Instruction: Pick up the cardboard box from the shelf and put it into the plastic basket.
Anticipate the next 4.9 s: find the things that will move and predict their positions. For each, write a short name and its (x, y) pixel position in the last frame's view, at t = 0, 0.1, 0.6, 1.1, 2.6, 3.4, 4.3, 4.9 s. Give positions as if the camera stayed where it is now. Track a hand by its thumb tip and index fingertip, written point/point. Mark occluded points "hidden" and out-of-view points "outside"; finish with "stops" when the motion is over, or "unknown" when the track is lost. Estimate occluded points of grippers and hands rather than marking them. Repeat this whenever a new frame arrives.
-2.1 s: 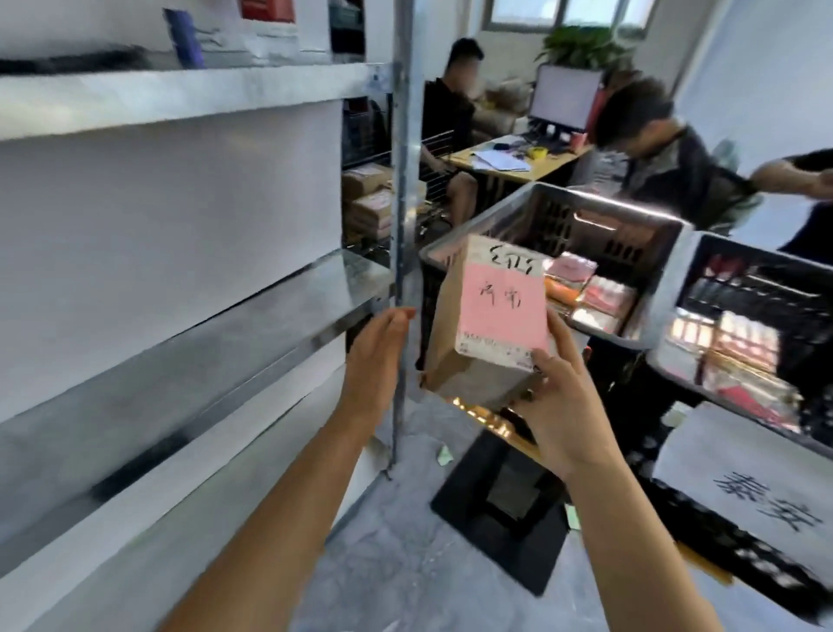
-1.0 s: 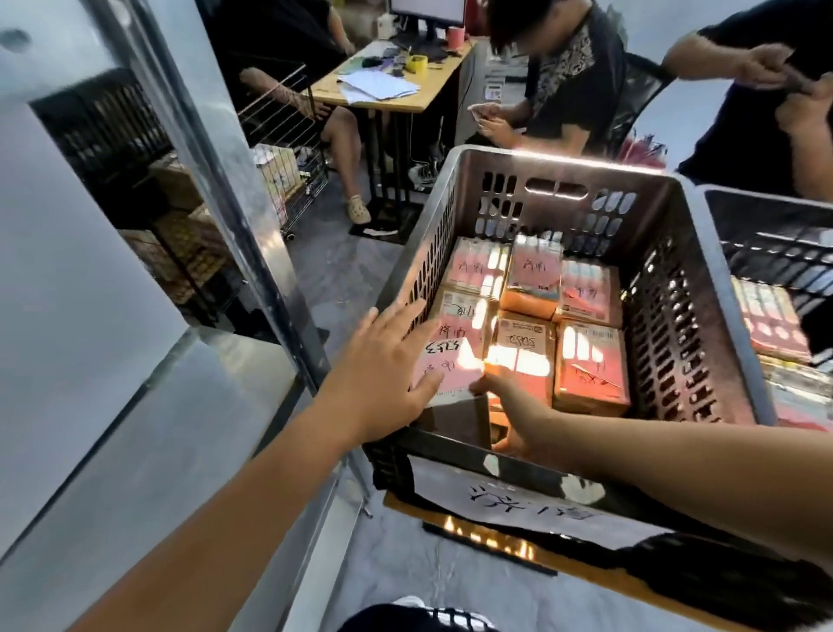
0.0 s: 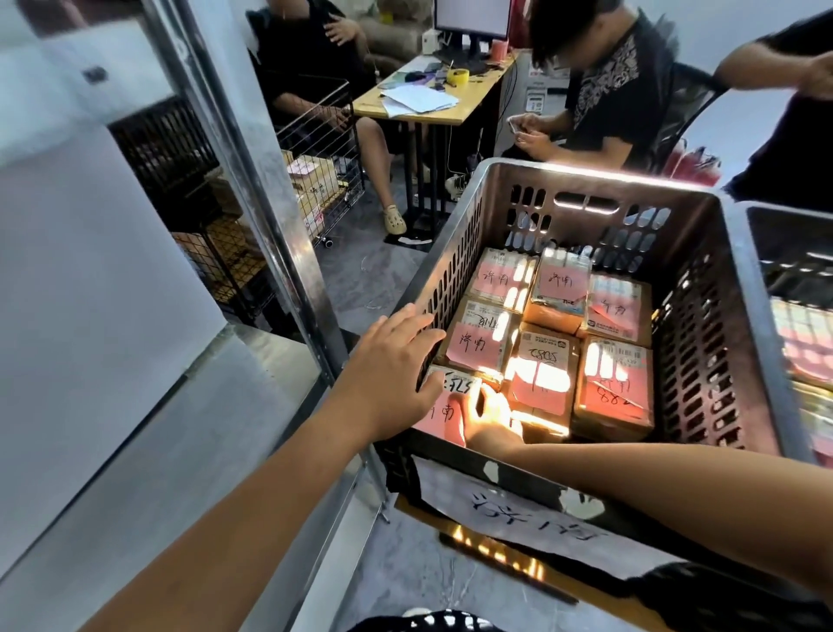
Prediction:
small cardboard box with pink note and handwritten number: (446, 407) (445, 401) (468, 411) stops
left hand: (444, 362)/(447, 320) (446, 364)/(454, 323) (399, 429)/(346, 340) outside unknown
right hand: (465, 435)/(471, 423) (469, 430)/(464, 395) (432, 358)/(420, 350) outside unknown

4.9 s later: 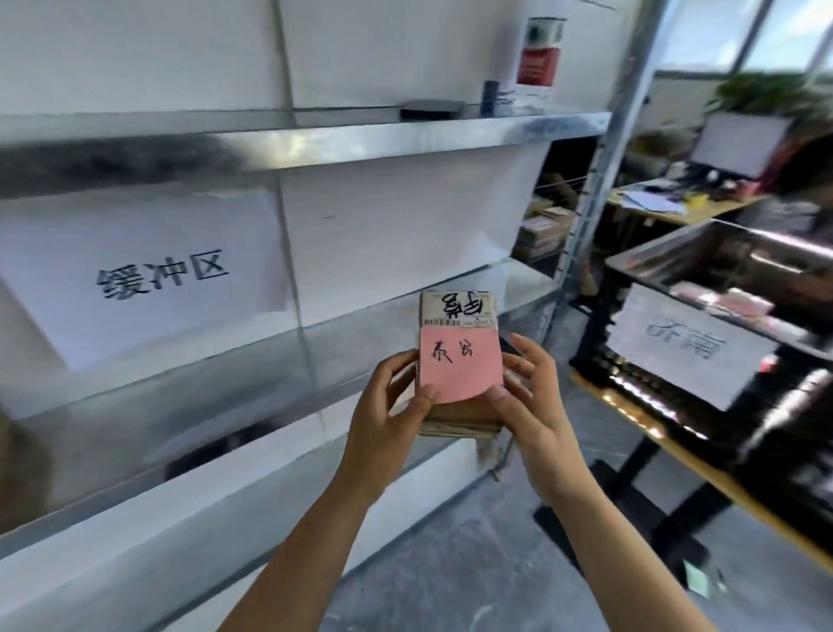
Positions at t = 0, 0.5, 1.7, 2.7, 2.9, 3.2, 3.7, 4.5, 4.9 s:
small taped cardboard box with pink note: (459, 362) (660, 350) outside outside outside outside outside stops
left hand: (438, 384)/(426, 353) (643, 362)/(628, 332) outside outside outside outside outside (629, 274)/(598, 252) (381, 327)/(354, 301)
right hand: (494, 390)/(502, 336) (701, 380)/(702, 348) outside outside outside outside outside (645, 276)/(636, 246) (392, 328)/(385, 293)

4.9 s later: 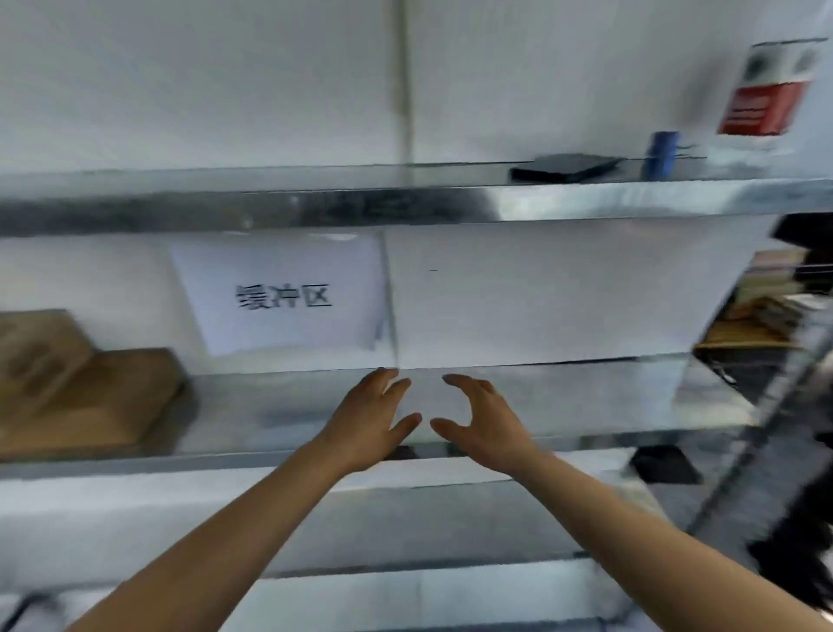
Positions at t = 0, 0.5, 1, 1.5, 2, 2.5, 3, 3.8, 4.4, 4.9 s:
printed cardboard box with blue note: (33, 365) (33, 365) (33, 365) outside outside (22, 391) (162, 435) outside outside outside
left hand: (420, 408)/(409, 368) (146, 468)/(124, 445) outside outside outside outside outside/(95, 420) outside/(809, 572) outside outside
right hand: (426, 415)/(441, 370) (162, 452)/(176, 411) (6, 385)/(19, 356) outside outside/(47, 303) (38, 380)/(32, 389) (108, 516)/(167, 435) outside outside outside

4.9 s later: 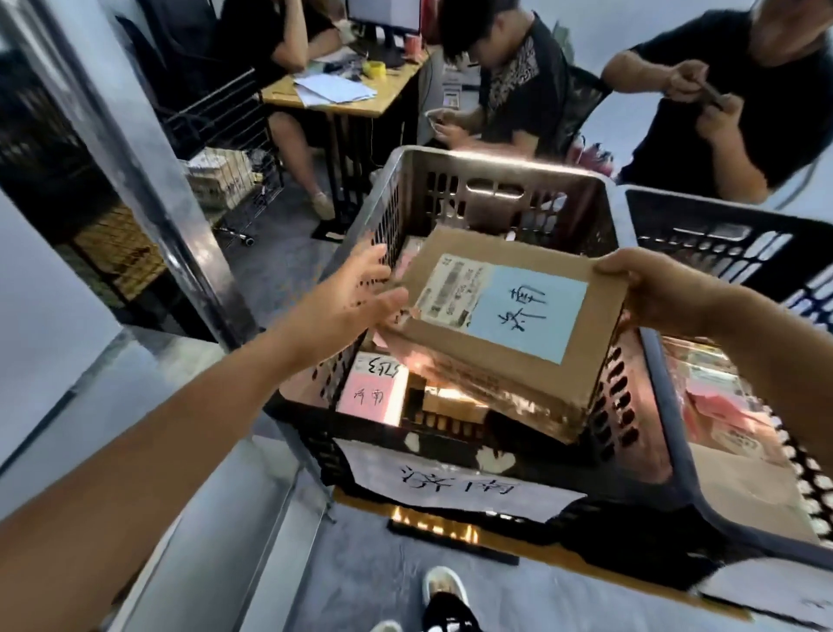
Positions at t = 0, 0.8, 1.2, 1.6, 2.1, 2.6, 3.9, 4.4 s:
printed cardboard box with blue note: (501, 326) (484, 412) (479, 414) (477, 417) (493, 419) hidden hidden hidden
left hand: (418, 290)/(394, 241) (436, 407)/(457, 346) (444, 431)/(472, 358) (429, 427)/(458, 365) (454, 382)/(460, 323) (330, 516)/(271, 453) unknown
right hand: (579, 265)/(573, 299) (553, 467)/(480, 381) (536, 467)/(469, 373) (532, 455)/(468, 382) (501, 409)/(484, 319) (371, 508)/(335, 392) unknown

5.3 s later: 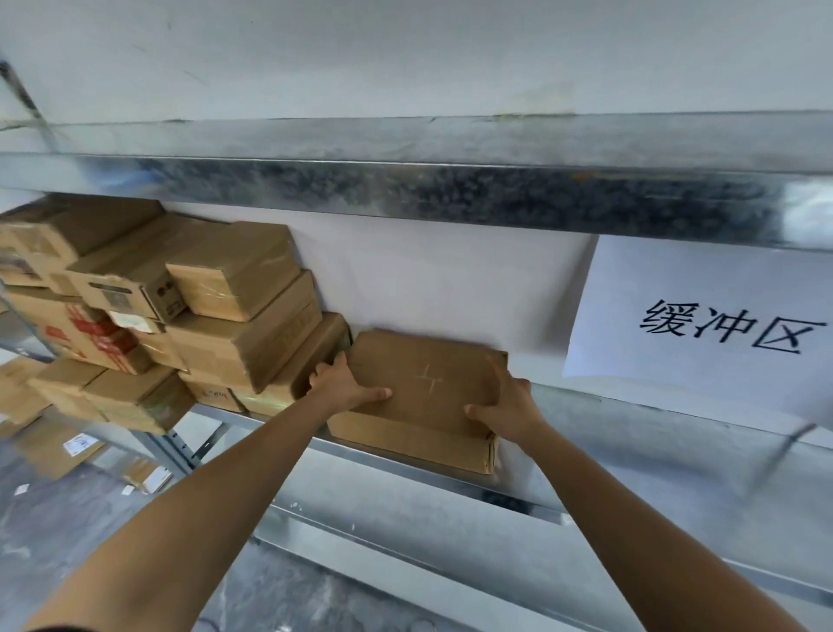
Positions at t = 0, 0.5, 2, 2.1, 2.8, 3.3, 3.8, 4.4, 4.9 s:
left hand: (391, 390)/(342, 352) (363, 386)/(334, 368) unknown
right hand: (464, 405)/(485, 355) (501, 397)/(534, 387) unknown

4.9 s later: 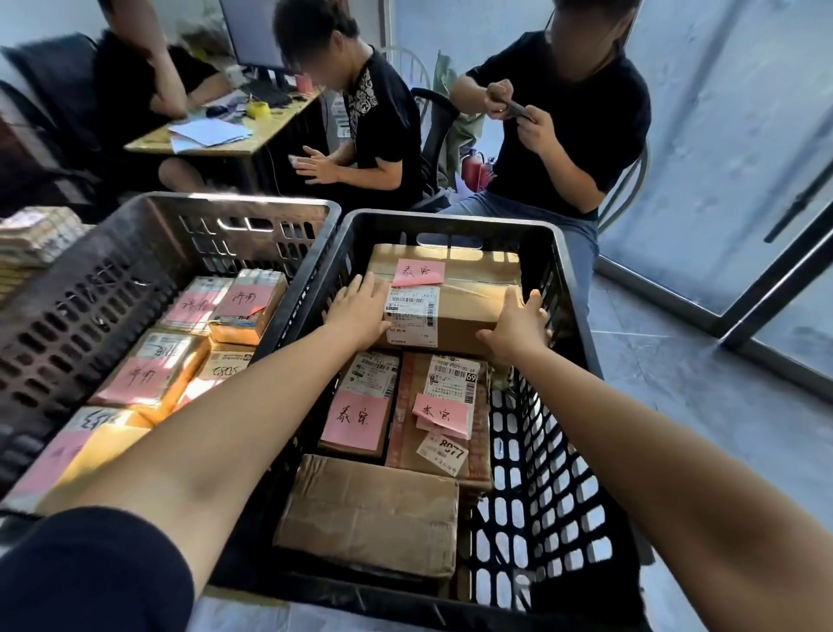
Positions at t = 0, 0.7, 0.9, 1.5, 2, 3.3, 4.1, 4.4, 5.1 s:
wide flat cardboard box with pink note: (442, 297) (452, 282) stops
left hand: (388, 319)/(383, 274) (193, 369)/(160, 336) outside unknown
right hand: (481, 330)/(511, 288) (251, 365)/(264, 294) (24, 489)/(30, 383) unknown

